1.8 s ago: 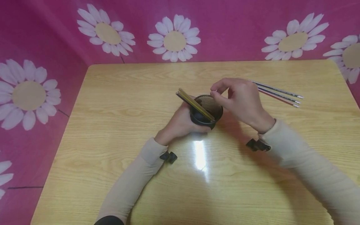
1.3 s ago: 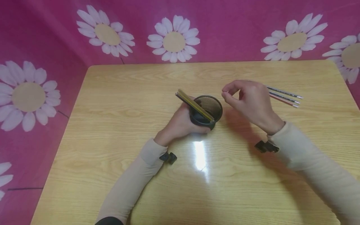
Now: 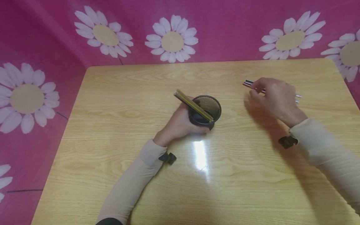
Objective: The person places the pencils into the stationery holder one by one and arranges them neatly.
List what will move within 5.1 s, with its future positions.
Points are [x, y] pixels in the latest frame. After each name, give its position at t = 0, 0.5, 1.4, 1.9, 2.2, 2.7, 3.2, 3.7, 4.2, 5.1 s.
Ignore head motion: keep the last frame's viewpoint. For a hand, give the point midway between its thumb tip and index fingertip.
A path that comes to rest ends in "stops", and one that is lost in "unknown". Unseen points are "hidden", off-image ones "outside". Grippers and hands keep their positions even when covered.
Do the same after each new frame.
red pencil: [270, 95] [270, 95] [269, 93] [269, 95] [269, 96] [261, 91] [247, 89] [234, 87] [224, 86] [204, 87]
right hand: [250, 91] [255, 93] [262, 90] [262, 92] [263, 93] [258, 90] [245, 87] [235, 86] [226, 85] [208, 88]

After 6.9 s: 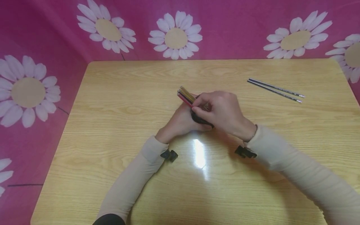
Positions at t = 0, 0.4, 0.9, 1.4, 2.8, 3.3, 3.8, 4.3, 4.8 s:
right hand: [195, 109] [196, 108] [197, 108] [208, 99] [245, 90] [255, 88] [263, 87] [267, 89] [269, 90]

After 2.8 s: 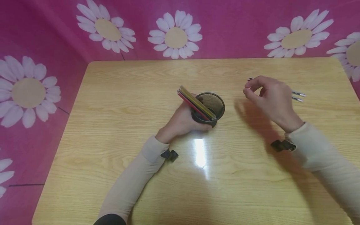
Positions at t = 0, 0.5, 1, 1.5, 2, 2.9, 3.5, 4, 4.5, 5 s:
dark blue pencil: [275, 91] [275, 91] [275, 91] [275, 91] [275, 90] [273, 91] [260, 85] [245, 83] [233, 80] [222, 80]
right hand: [245, 90] [256, 88] [263, 87] [267, 89] [269, 89] [269, 88] [259, 84] [245, 82] [236, 80] [226, 82]

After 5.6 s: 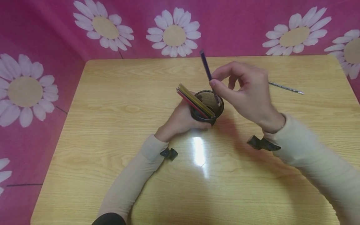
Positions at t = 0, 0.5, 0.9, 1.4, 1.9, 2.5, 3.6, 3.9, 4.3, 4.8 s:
dark blue pencil: [210, 79] [203, 90] [199, 95] [197, 98] stops
right hand: [215, 81] [207, 91] [203, 95] [200, 99] [200, 100] [215, 89] [250, 80] [259, 78] [267, 79] [269, 81]

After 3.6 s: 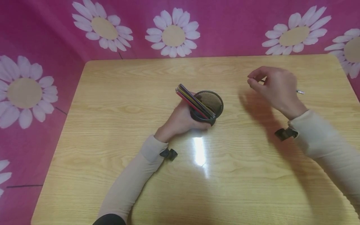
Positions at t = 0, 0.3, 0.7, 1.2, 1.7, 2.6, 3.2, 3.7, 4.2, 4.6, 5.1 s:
dark blue pencil: [276, 84] [276, 84] [276, 84] [276, 84] [275, 84] [271, 81] [263, 80] [255, 81] [247, 81] [240, 82] [233, 81]
right hand: [249, 80] [259, 78] [266, 78] [269, 81] [270, 82] [268, 79] [261, 78] [253, 79] [246, 81] [240, 81] [234, 80]

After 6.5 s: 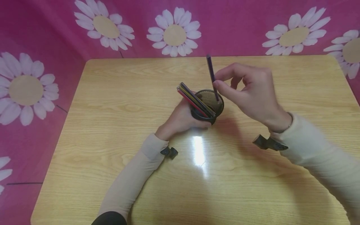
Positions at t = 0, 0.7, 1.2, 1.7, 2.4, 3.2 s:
dark blue pencil: [213, 79] [206, 88] [202, 94] [200, 94] [198, 96] [198, 96]
right hand: [217, 82] [210, 89] [206, 92] [203, 93] stops

